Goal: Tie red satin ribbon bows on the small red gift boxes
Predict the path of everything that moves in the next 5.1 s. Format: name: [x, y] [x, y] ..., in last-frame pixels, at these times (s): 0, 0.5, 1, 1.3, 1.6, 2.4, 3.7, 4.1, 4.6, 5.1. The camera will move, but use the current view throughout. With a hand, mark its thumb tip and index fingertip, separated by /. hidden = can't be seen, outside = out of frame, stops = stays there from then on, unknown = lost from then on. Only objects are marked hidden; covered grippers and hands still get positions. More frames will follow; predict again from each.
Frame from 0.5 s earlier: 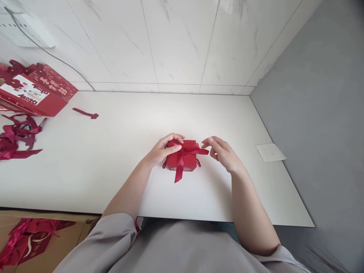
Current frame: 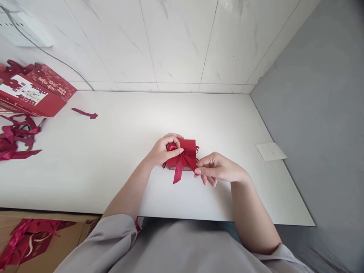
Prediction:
small red gift box: [182, 155] [182, 154] [183, 155] [183, 155] [183, 155] [185, 160] stops
left hand: [183, 150]/[179, 150] [183, 149]/[180, 148] [182, 145]/[181, 146] [188, 153]/[185, 149] [186, 157]/[185, 146] [188, 163]/[187, 152] [185, 157]/[186, 158] [185, 157]/[185, 158] [185, 157]/[185, 158] [175, 147]/[175, 146]
right hand: [196, 172]/[200, 180] [192, 187]/[196, 194] [204, 146]/[203, 153] [200, 142]/[197, 152] [195, 151]/[194, 159] [194, 147]/[200, 154] [192, 153]/[194, 157] [191, 157]/[197, 161] [200, 144]/[199, 160] [203, 141]/[199, 152]

